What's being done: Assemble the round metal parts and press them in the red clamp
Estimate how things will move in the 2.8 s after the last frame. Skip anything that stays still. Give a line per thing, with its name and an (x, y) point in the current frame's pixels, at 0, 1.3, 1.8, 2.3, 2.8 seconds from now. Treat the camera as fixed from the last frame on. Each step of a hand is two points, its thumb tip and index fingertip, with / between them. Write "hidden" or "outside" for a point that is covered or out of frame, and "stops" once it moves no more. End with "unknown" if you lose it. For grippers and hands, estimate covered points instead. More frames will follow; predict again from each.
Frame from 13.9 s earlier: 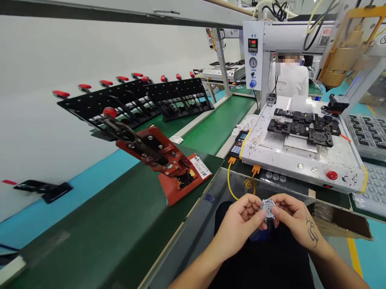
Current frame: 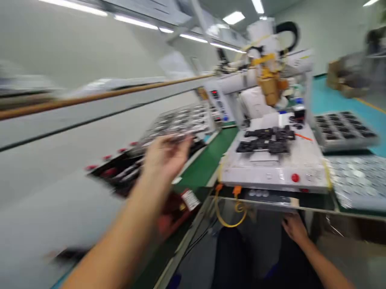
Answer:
clear plastic tray of round parts: (178, 124) outside outside stops
round silver metal part: hidden hidden hidden (142, 257) (215, 202)
left hand: (175, 139)/(171, 135) outside (123, 288)/outside (144, 257)/(145, 257) (212, 206)/(218, 206)

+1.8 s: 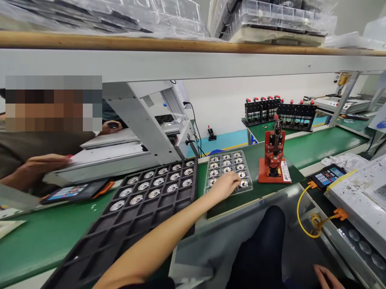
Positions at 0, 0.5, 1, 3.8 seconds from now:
round silver metal part: hidden (263, 185) (365, 227) hidden
left hand: (246, 186)/(242, 187) (264, 186)/(265, 187) (357, 225)/(366, 235) (253, 182)/(252, 184)

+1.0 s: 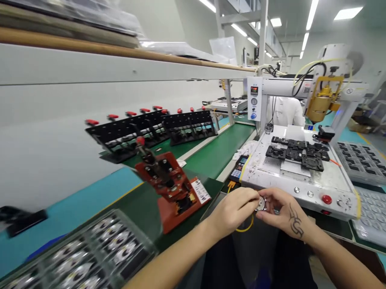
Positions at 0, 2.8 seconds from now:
left hand: (256, 207)/(263, 209) (135, 263)/(132, 269)
right hand: (255, 215)/(256, 198) (259, 237)/(252, 227)

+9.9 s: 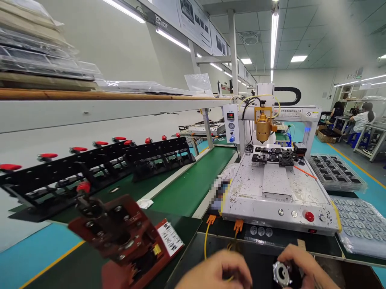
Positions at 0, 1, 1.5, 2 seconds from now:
round silver metal part: hidden (253, 168) (250, 153) (228, 174)
round silver metal part: (281, 275) (338, 227) (262, 169) hidden
left hand: (245, 267)/(246, 267) (256, 176)/(257, 169) (254, 159)/(253, 152) (233, 180)/(233, 168)
right hand: outside/(278, 267) (337, 237)/(335, 217) (261, 174)/(263, 170) (252, 174)/(257, 174)

